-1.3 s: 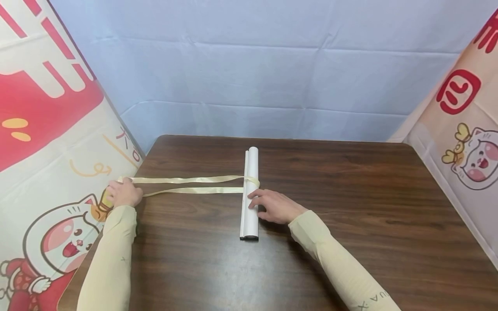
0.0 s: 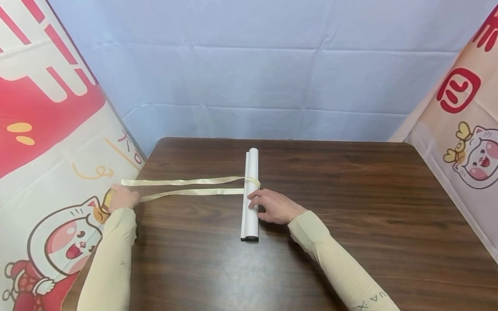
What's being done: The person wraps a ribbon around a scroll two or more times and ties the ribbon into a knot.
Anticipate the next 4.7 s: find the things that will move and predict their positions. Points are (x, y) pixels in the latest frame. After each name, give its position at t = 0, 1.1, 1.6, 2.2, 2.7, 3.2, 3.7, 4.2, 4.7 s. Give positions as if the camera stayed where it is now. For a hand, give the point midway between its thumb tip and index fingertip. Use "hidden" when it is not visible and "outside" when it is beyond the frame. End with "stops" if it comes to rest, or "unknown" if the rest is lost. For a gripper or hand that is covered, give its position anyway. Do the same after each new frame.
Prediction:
pale yellow satin ribbon: (202, 181) (203, 181) (203, 181) (207, 181) (214, 181) (231, 180) (249, 179) (252, 178) (248, 180)
left hand: (131, 192) (122, 183) (133, 167) (171, 152) (212, 159) (241, 166) (255, 170) (254, 168) (234, 175)
right hand: (261, 211) (259, 209) (260, 206) (257, 201) (255, 197) (253, 191) (255, 186) (262, 181) (269, 176)

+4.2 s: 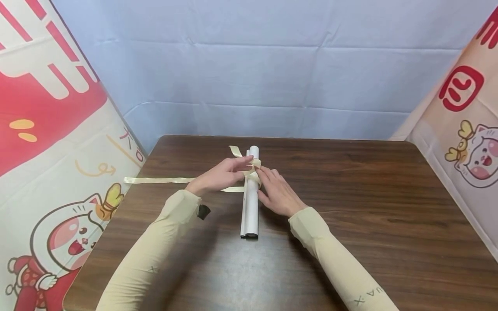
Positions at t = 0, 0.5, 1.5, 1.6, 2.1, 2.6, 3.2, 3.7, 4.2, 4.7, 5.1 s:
pale yellow satin ribbon: (253, 176) (249, 178) (243, 176) (245, 176) (250, 181) stops
left hand: (255, 166) (235, 173) (211, 186) (211, 187) (209, 187) (207, 188) (201, 190) (195, 191) (192, 192) (192, 190) (193, 188)
right hand: (263, 179) (270, 174) (308, 161) (313, 159) (342, 153) (358, 155) (372, 169) (371, 175) (371, 181) (373, 184) (378, 183)

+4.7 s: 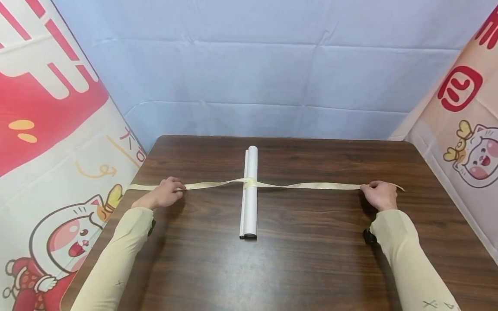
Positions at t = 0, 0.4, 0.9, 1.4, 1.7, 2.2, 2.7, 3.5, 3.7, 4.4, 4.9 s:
left hand: (190, 191) (191, 188) (214, 178) (243, 178) (249, 179) (251, 179) (256, 175) stops
right hand: (372, 184) (377, 184) (349, 178) (299, 180) (280, 187) (278, 189) (272, 175) (269, 171) (266, 169) (260, 177) (259, 186)

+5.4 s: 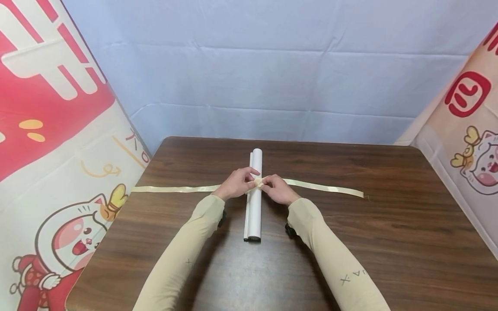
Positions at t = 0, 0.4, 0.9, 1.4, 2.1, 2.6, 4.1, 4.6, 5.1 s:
left hand: (264, 179) (265, 181) (264, 181) (264, 183) (251, 185) (250, 187) (242, 187) (237, 188) (232, 190)
right hand: (267, 188) (267, 186) (270, 184) (267, 192) (274, 194) (284, 197) (314, 205) (328, 199) (336, 197)

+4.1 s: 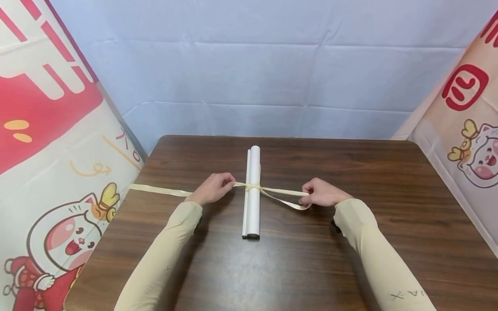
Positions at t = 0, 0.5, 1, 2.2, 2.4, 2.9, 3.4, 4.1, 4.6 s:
left hand: (240, 184) (235, 185) (230, 188) (221, 189) (220, 190) (219, 191) (216, 191) (217, 192) (227, 186)
right hand: (313, 201) (327, 195) (335, 193) (346, 191) (346, 193) (347, 195) (346, 196) (344, 195) (335, 188)

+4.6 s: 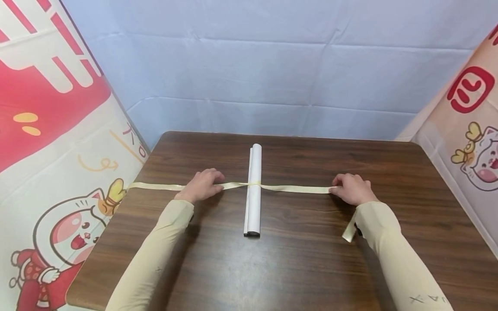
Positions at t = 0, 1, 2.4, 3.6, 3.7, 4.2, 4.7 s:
left hand: (229, 183) (244, 190) (235, 203) (252, 187) (253, 185) stops
right hand: (336, 188) (278, 188) (287, 194) stops

